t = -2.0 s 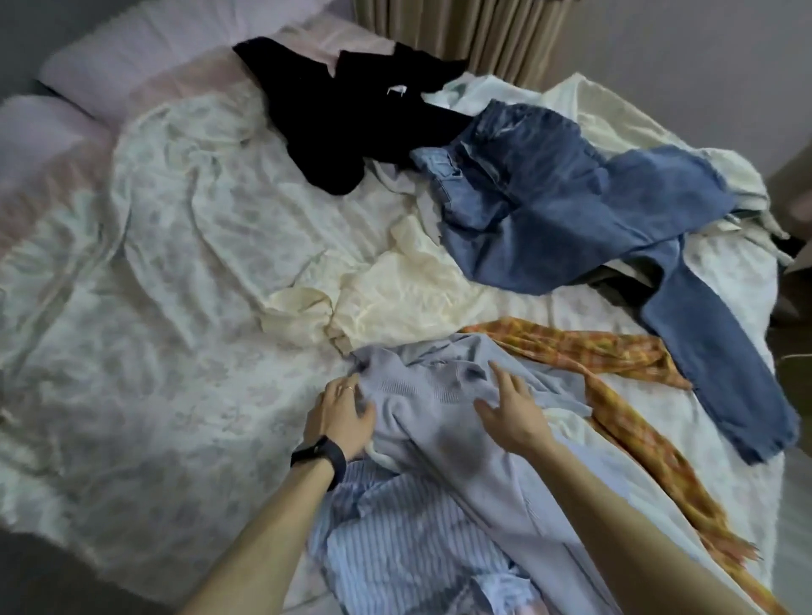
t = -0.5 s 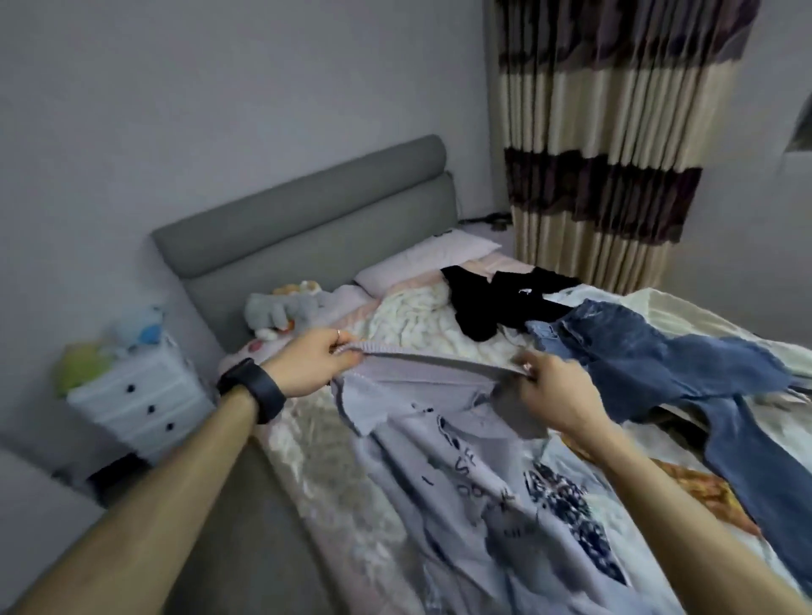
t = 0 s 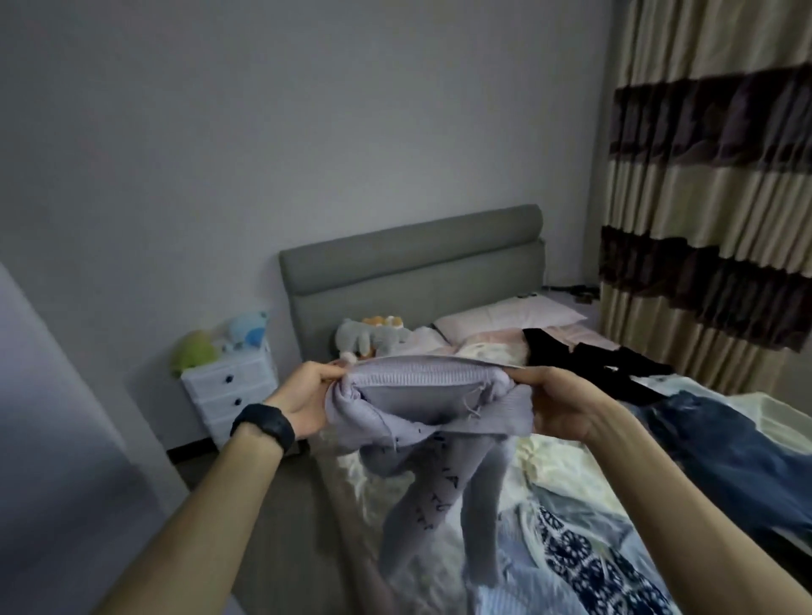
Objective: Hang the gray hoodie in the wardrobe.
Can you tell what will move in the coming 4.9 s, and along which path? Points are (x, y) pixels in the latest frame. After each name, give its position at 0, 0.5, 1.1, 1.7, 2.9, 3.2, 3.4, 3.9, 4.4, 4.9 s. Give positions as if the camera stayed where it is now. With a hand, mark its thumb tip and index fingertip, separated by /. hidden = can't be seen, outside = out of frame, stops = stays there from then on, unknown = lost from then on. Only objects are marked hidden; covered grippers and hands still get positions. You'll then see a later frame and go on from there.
gray hoodie with black lettering: (441, 463) (395, 547) (381, 511) (323, 529) hidden hidden hidden hidden hidden hidden
left hand: (356, 374)/(373, 369) (362, 445)/(366, 437) (337, 383)/(344, 383) (265, 434)/(271, 446) unknown
right hand: (501, 380)/(490, 387) (490, 420)/(478, 412) (482, 417)/(485, 410) (395, 422)/(399, 429) unknown

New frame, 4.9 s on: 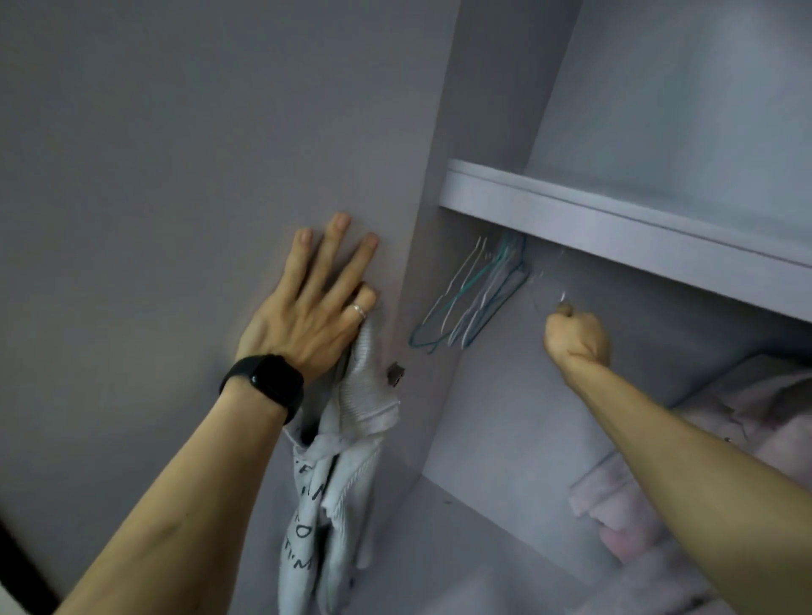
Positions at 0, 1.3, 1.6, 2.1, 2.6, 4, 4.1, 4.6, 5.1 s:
gray hoodie with black lettering: (335, 469) outside outside outside outside outside outside outside outside
white wire hanger: (562, 292) outside outside outside outside (743, 471) (727, 484) (688, 491) (706, 436)
left hand: (344, 293)/(345, 284) outside/(683, 594) (698, 528)/(668, 515) outside/(766, 360) outside (731, 426)/(684, 432) (718, 441)/(673, 445) (734, 471)/(674, 479) (744, 412)/(709, 437)
right hand: (571, 302)/(563, 330) outside outside outside outside (800, 496)/outside (778, 500)/outside outside outside

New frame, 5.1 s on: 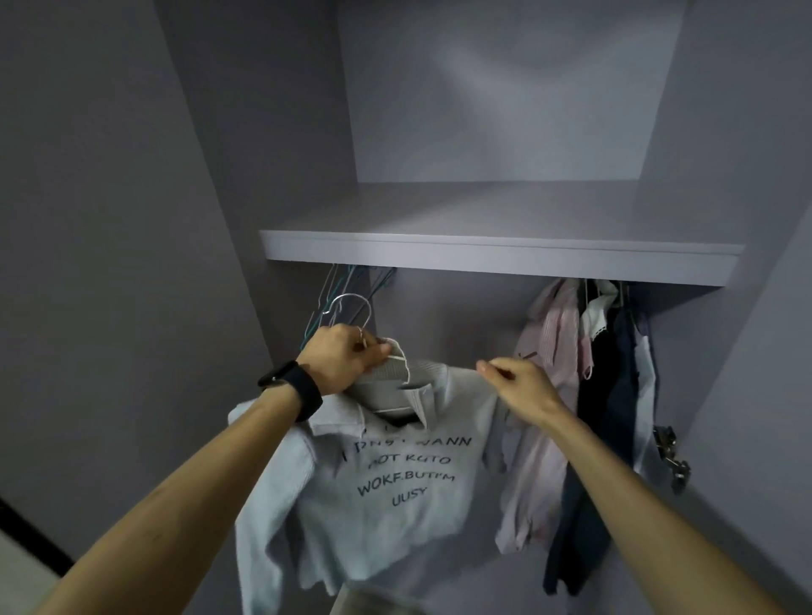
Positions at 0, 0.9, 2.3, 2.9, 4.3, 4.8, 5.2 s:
gray hoodie with black lettering: (387, 469) (387, 474) (406, 467) (412, 503) (401, 497) (385, 522) (390, 527)
white wire hanger: (374, 361) (365, 385) (429, 369) (413, 398) (385, 397) (396, 423) (387, 422)
left hand: (387, 344)/(378, 361) (382, 377)/(370, 395) (309, 368)/(322, 358) (429, 359)/(424, 380) (391, 349)/(373, 381) (410, 375)/(389, 405) (403, 369)/(384, 403)
right hand: (477, 364)/(490, 389) (476, 362)/(481, 380) (451, 357)/(486, 383) (442, 373)/(458, 396) (480, 411)/(481, 407) (433, 401)/(435, 418) (407, 418)/(419, 439)

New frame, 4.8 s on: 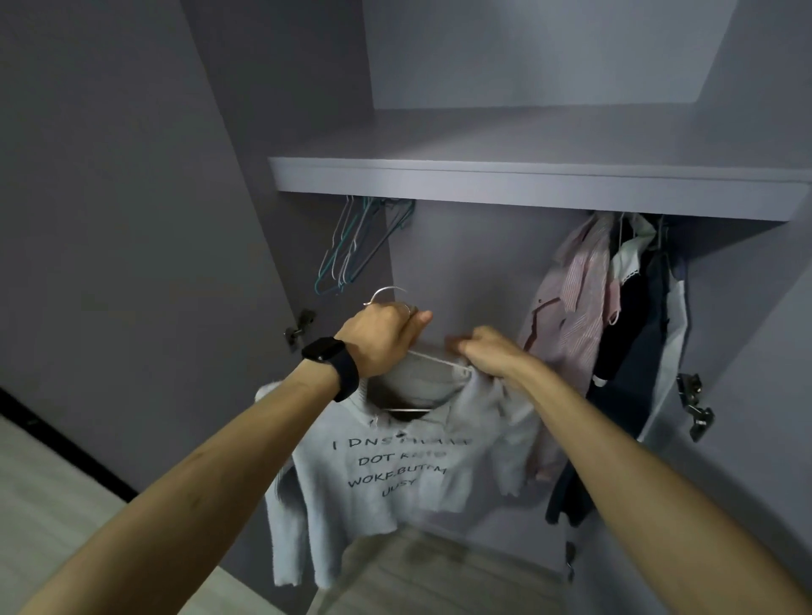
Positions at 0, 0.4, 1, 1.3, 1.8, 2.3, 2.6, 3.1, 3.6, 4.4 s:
gray hoodie with black lettering: (396, 450) (401, 455) (407, 411) (404, 410) (427, 444) (400, 446) (397, 442) (459, 368) (511, 344) (532, 320)
white wire hanger: (409, 359) (399, 357) (421, 331) (420, 323) (425, 350) (413, 368) (415, 351) (484, 269) (543, 246) (580, 229)
left hand: (424, 310)/(402, 339) (416, 304)/(396, 338) (433, 274)/(415, 305) (430, 279)/(419, 299) (413, 319)/(411, 336) (376, 335)/(372, 344) (396, 351)/(414, 339) (420, 202)/(418, 146) (430, 193)/(423, 149) (435, 193)/(424, 151)
right hand: (447, 339)/(448, 356) (420, 354)/(431, 376) (471, 377)/(481, 369) (461, 379)/(467, 387) (481, 402)/(488, 411) (471, 402)/(480, 403) (467, 387)/(477, 398) (509, 307)/(514, 311) (552, 285)/(555, 287) (581, 269)/(593, 268)

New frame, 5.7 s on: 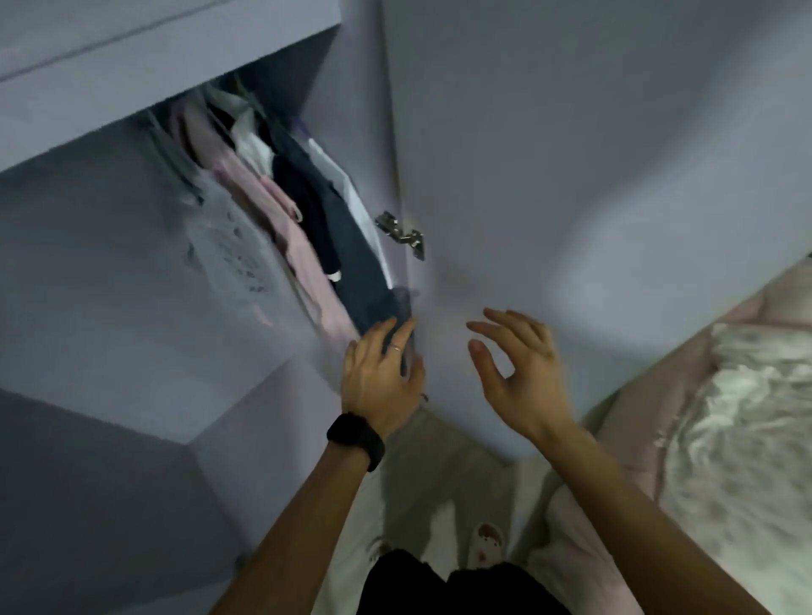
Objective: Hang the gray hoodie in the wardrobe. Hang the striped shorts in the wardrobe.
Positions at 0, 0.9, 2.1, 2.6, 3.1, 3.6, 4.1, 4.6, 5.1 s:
blue striped shorts: hidden outside outside outside outside outside outside (513, 527) (532, 565)
left hand: (414, 360)/(405, 324) outside outside outside unknown
right hand: (472, 341)/(469, 327) outside outside outside outside outside outside (671, 582)/(665, 577) (729, 583)/(717, 608)

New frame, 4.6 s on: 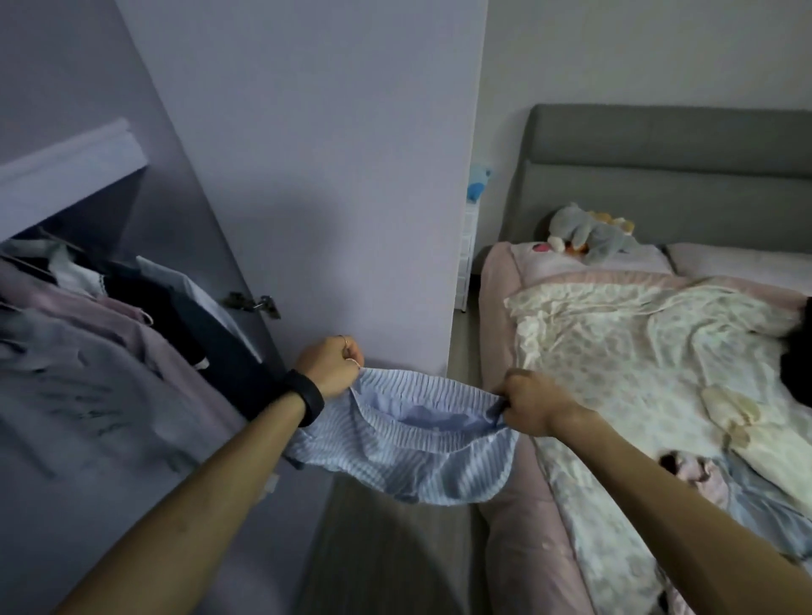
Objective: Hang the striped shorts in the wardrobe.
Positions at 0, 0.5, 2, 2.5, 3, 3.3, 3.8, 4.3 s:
blue striped shorts: (409, 441) (433, 460) (216, 435) outside outside outside outside outside
left hand: (344, 367)/(355, 371) (330, 397)/(330, 397) (93, 494)/(88, 500) outside unknown
right hand: (501, 415)/(501, 418) (523, 396)/(528, 415) (257, 361)/(272, 364) (121, 465)/(166, 447) outside outside outside outside

